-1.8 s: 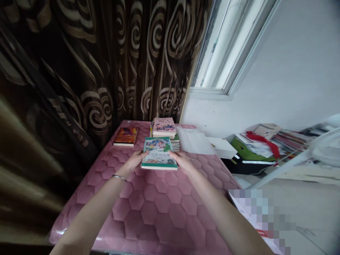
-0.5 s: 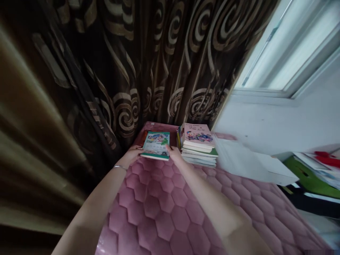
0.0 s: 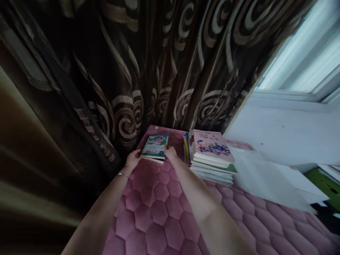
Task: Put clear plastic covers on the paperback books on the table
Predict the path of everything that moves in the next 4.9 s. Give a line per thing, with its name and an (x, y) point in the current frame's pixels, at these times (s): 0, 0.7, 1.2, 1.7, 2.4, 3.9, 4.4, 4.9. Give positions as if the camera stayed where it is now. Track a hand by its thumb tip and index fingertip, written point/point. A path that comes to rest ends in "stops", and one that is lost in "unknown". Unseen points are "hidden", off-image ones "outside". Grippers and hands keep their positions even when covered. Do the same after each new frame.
pink cartoon paperback book: (211, 145) (211, 145) (211, 145) (211, 145) (216, 143) (223, 240) stops
left hand: (143, 157)/(142, 150) (141, 156)/(142, 151) (140, 156)/(142, 152) (141, 167)/(142, 160) (190, 201)/(186, 189) unknown
right hand: (164, 145)/(163, 150) (166, 153)/(165, 150) (163, 157)/(163, 152) (175, 187)/(172, 175) (225, 164)/(224, 151) unknown

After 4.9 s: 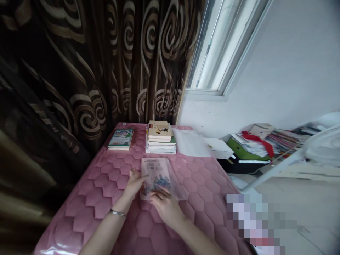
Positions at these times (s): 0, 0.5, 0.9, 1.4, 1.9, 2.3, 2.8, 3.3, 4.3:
pink cartoon paperback book: (156, 177) (156, 177) (156, 177) (156, 177) (156, 177) (156, 177) (176, 172) (200, 165) (170, 180)
clear plastic book cover: (163, 178) (160, 179) (159, 179) (156, 176) (137, 182) (143, 180) (144, 179) (148, 183) (147, 183)
right hand: (154, 201)/(149, 202) (179, 184)/(177, 181) (177, 187)/(175, 183) (172, 190)/(167, 189) (166, 196)/(170, 191) (171, 180)/(170, 180) unknown

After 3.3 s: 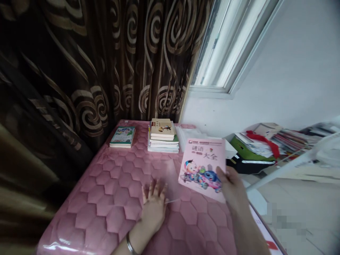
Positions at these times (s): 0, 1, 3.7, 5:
pink cartoon paperback book: (204, 166) (172, 179) stops
left hand: (163, 200)/(166, 185) (159, 209)/(155, 182) (151, 207)/(156, 185) (153, 206)/(158, 192)
right hand: (213, 168)/(213, 167) (180, 176)/(179, 179) (165, 152)/(164, 152) (181, 181)/(182, 182)

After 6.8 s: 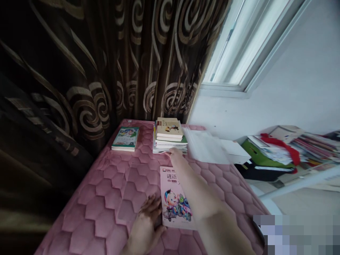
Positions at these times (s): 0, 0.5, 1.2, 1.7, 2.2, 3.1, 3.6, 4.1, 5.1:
pink cartoon paperback book: (176, 195) (176, 195) (180, 194) (180, 194) (180, 195) (182, 195) (170, 216) (166, 221) (168, 220)
clear plastic book cover: (151, 194) (151, 194) (151, 194) (151, 194) (151, 194) (153, 192) (160, 199) (163, 205) (163, 196)
left hand: (160, 228)/(167, 205) (161, 230)/(167, 206) (163, 221)/(166, 207) (164, 222)/(165, 207) (166, 225)/(167, 208) (165, 218)/(167, 211) (161, 195)/(161, 186) (162, 199)/(162, 187) (136, 194)/(137, 194)

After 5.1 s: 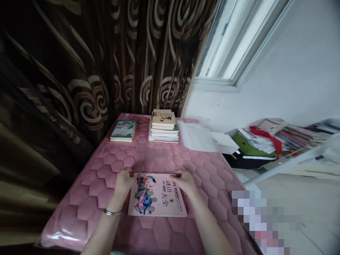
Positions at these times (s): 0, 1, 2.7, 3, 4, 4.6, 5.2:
pink cartoon paperback book: (157, 193) (157, 193) (158, 190) (161, 188) stops
clear plastic book cover: (157, 178) (161, 174) (160, 161) (160, 158) (161, 155) (159, 153) (158, 152)
left hand: (133, 177)/(134, 177) (138, 172)/(139, 170) (142, 157)/(141, 157) (143, 157)/(143, 153) (146, 163)/(145, 157) (145, 162)/(146, 164) (144, 163)/(144, 165)
right hand: (172, 177)/(173, 177) (177, 174)/(177, 173) (166, 187)/(154, 181) (162, 179)/(156, 170) (153, 176)/(148, 167) (154, 176)/(150, 169) (174, 162)/(177, 157)

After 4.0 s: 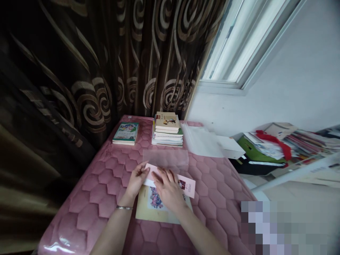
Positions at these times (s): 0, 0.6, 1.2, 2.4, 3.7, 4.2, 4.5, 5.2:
left hand: (149, 169)/(148, 161) (149, 168)/(149, 170) (148, 169)/(147, 171) (148, 169)/(147, 172) (146, 169)/(147, 174) (146, 169)/(146, 174) (146, 169)/(146, 172) (146, 169)/(147, 172)
right hand: (156, 183)/(152, 173) (158, 183)/(154, 175) (179, 168)/(182, 163) (183, 168)/(181, 173) (182, 171)/(181, 176) (182, 171)/(181, 175) (182, 171)/(182, 177) (183, 170)/(183, 178)

